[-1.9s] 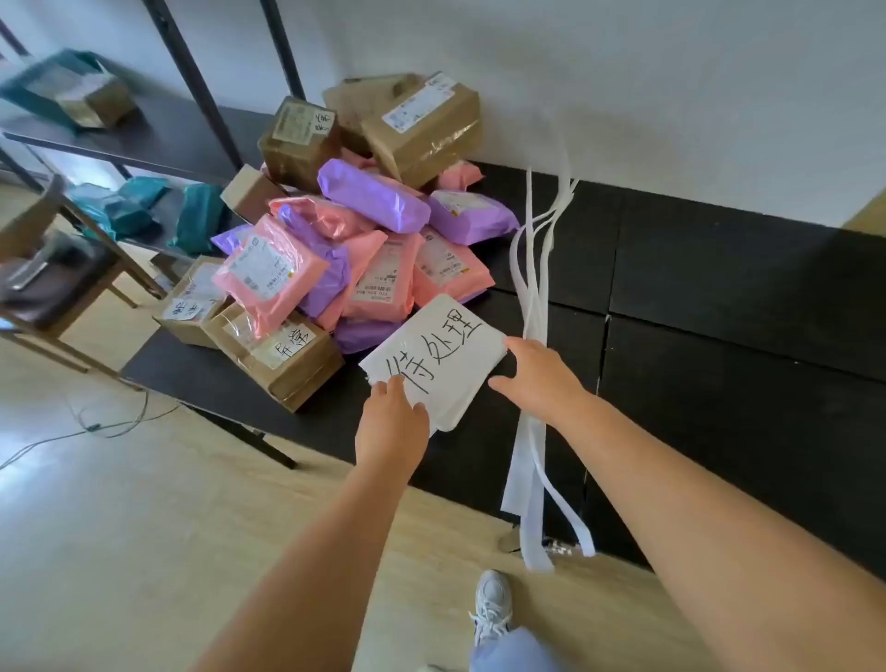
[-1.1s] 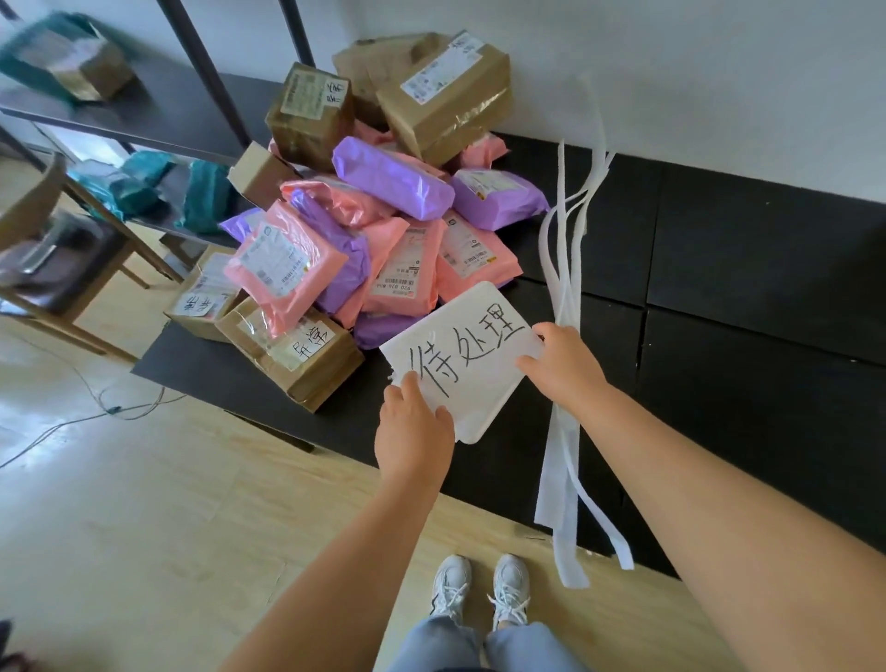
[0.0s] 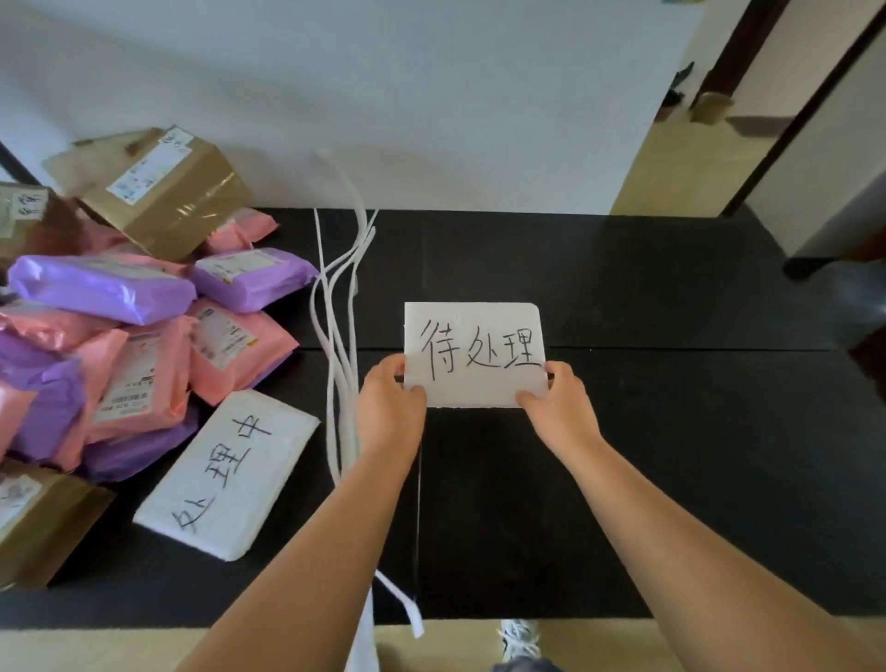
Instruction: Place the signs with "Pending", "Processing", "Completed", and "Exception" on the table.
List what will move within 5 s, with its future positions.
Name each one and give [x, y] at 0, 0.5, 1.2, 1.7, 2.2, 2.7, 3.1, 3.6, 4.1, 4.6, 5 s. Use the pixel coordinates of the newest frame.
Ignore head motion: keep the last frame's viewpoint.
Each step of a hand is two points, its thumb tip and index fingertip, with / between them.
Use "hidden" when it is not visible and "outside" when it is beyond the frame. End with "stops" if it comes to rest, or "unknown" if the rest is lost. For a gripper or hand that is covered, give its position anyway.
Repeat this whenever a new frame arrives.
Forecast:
white foam sign 待处理 (Pending): [475, 355] [498, 312] [440, 259] [424, 245] [385, 236] [376, 232] [374, 225] stops
white foam sign 处理中 (Processing): [227, 472] [227, 472] [227, 472] [227, 472] [227, 472] [227, 472] [227, 472] [227, 472] [227, 472] [276, 457] [279, 423]
left hand: [415, 382]/[408, 352] [461, 322]/[452, 303] [396, 262]/[391, 249] [383, 254]/[381, 245] [349, 275]/[341, 263] [354, 275]/[348, 267] [347, 237]/[353, 214] [278, 299]/[285, 270] [199, 455]/[200, 410] [178, 502]/[171, 478] [176, 468]/[171, 432]
right hand: [521, 390]/[545, 361] [555, 330]/[569, 307] [476, 267]/[486, 251] [452, 250]/[460, 240] [423, 244]/[420, 241] [415, 249]/[407, 228] [416, 245]/[422, 221] [376, 290]/[382, 260] [306, 426]/[321, 390] [260, 494]/[292, 457] [271, 464]/[299, 431]

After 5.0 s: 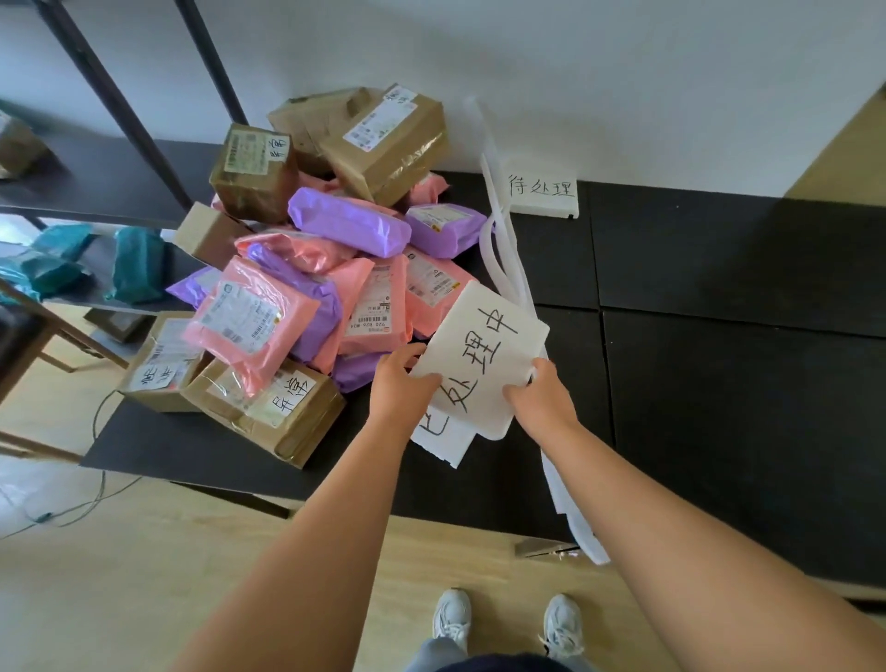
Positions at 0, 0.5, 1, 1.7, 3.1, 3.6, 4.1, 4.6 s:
white foam sign 处理中 (Processing): [479, 359] [616, 350] [728, 358] [742, 281] [647, 200] stops
left hand: [436, 376]/[424, 346] [578, 338]/[582, 302] [730, 335]/[669, 310] [712, 287]/[679, 271] [624, 220]/[618, 217] [649, 223]/[638, 199] [620, 261]/[616, 233] [478, 395]/[467, 356]
right hand: [511, 385]/[526, 362] [697, 354]/[730, 325] [855, 363]/[848, 360] [831, 307]/[834, 302] [697, 225]/[686, 218] [713, 217]/[714, 199] [699, 251]/[694, 236] [548, 345]/[540, 328]

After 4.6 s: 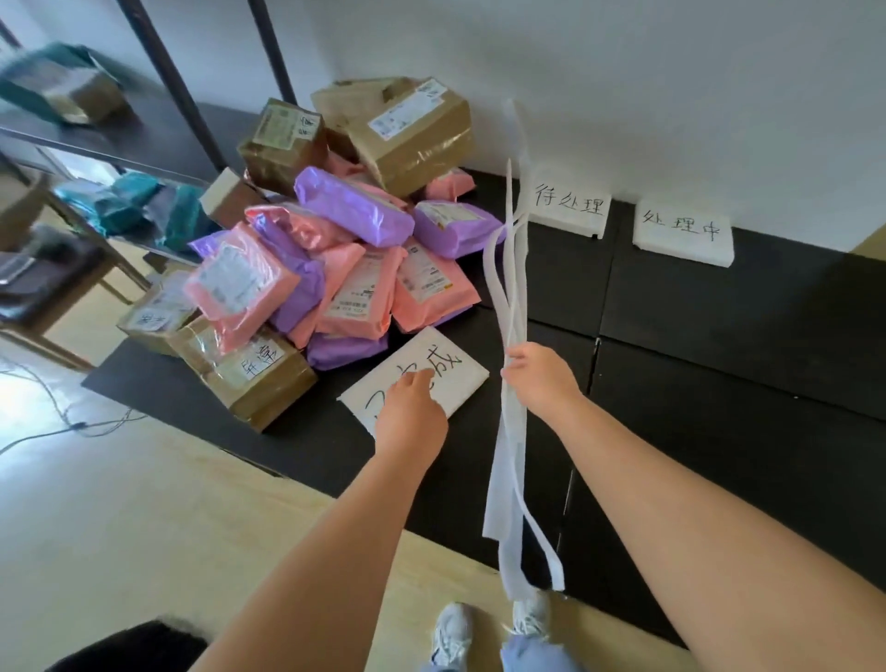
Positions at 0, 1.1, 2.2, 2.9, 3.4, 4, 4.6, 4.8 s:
white foam sign 已完成 (Completed): [414, 387] [409, 382] [748, 352] [825, 305] [793, 279] [785, 272] [786, 260] [786, 260]
left hand: [425, 401]/[426, 360] [367, 423]/[348, 390] [720, 348]/[716, 322] [813, 292]/[804, 278] [783, 267]/[776, 259] [776, 271]/[771, 253] [818, 288]/[807, 262] [827, 305]/[811, 273]
right hand: [508, 365]/[508, 346] [449, 382]/[464, 355] [841, 389]/[849, 372] outside [883, 287]/[884, 273] [854, 285]/[861, 269] outside outside

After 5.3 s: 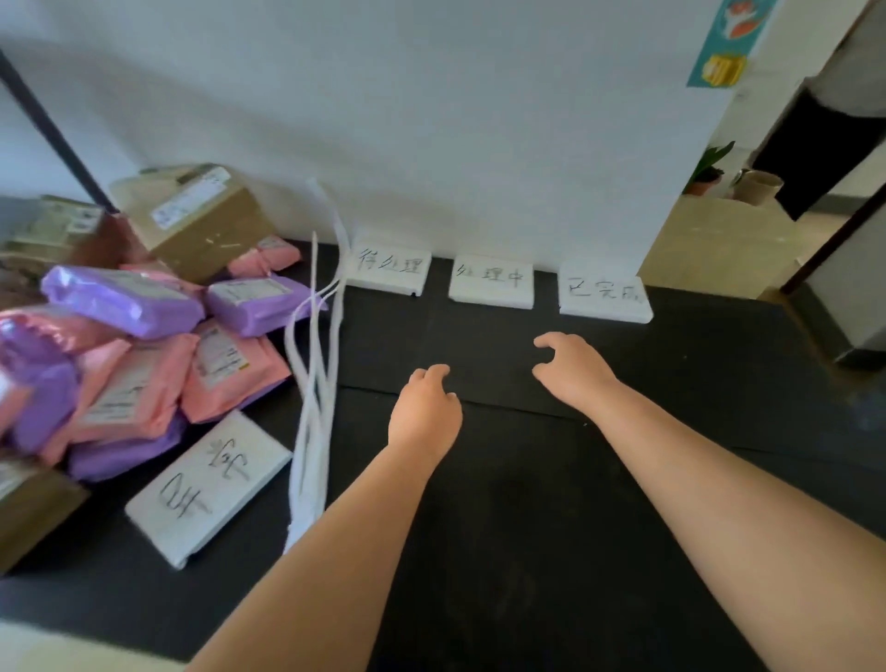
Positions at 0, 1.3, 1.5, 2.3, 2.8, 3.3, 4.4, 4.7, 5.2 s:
white foam sign 异常 (Exception): [208, 486] [234, 480] [222, 480] [436, 414] [643, 437] [731, 397] [721, 318] [728, 316] [733, 317]
left hand: [442, 388]/[440, 358] [141, 554]/[134, 536] [123, 546]/[103, 525] [356, 470]/[334, 420] [613, 491]/[601, 456] [698, 410]/[702, 400] [712, 334]/[697, 312] [722, 347]/[702, 316] [745, 381]/[729, 352]
right hand: [543, 366]/[536, 334] [230, 493]/[250, 457] [229, 480]/[248, 457] [494, 459]/[501, 448] [752, 486]/[753, 466] [829, 440]/[835, 423] [778, 335]/[782, 322] [789, 342]/[793, 328] [807, 362]/[805, 345]

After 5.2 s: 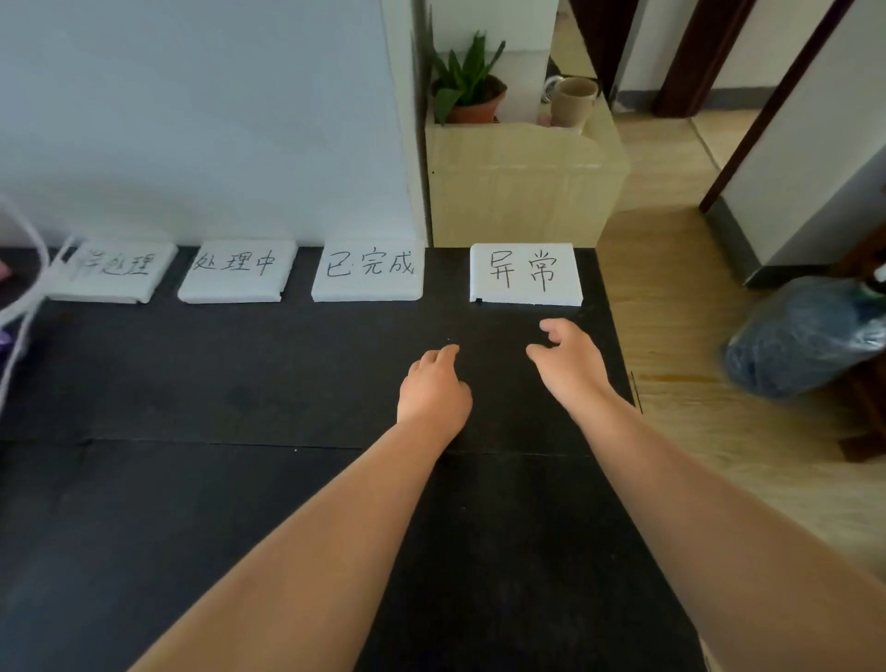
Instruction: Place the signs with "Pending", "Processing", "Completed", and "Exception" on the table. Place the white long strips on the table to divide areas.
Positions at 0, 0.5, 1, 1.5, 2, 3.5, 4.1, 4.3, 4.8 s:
left hand: [456, 379]/[451, 338] [165, 559]/[177, 496] outside outside outside outside outside outside outside
right hand: [534, 343]/[546, 316] [301, 486]/[324, 438] outside outside outside outside outside outside outside

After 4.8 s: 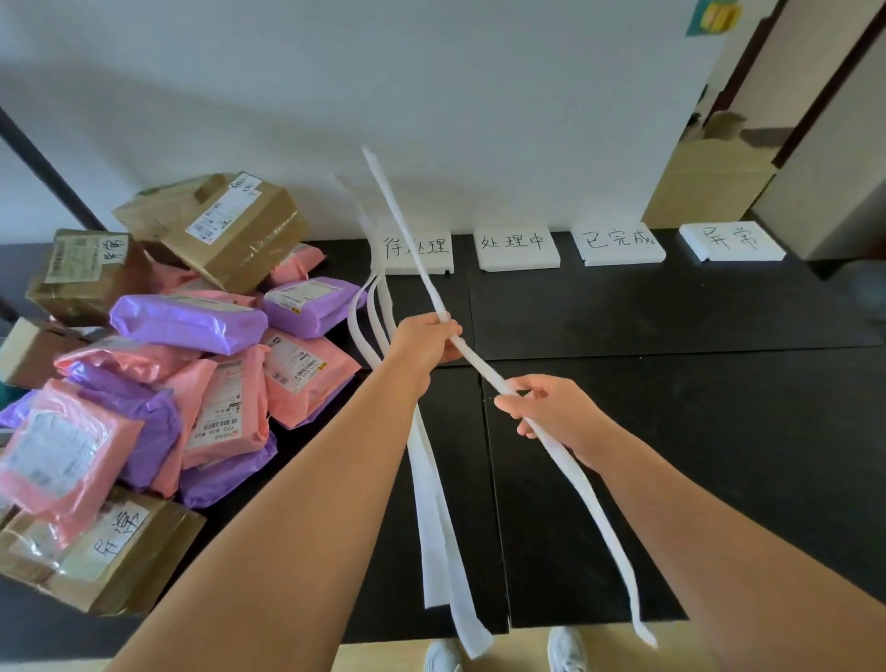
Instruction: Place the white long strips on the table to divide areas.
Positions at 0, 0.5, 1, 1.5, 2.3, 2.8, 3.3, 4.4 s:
long white strip: [491, 377] [632, 390] [799, 421] [835, 371] [736, 346] [729, 351] [729, 360] [737, 369]
left hand: [456, 330]/[457, 322] [648, 354]/[643, 343] [853, 389]/[838, 381] [878, 381]/[861, 371] [755, 322]/[749, 317] [749, 331]/[745, 325] [749, 346]/[746, 339] [775, 375]/[765, 361]
right hand: [499, 398]/[504, 387] [700, 393]/[695, 388] [856, 355]/[851, 353] [863, 292]/[858, 289] [736, 284]/[723, 262] [727, 291]/[710, 271] [728, 303]/[711, 284] [737, 307]/[721, 301]

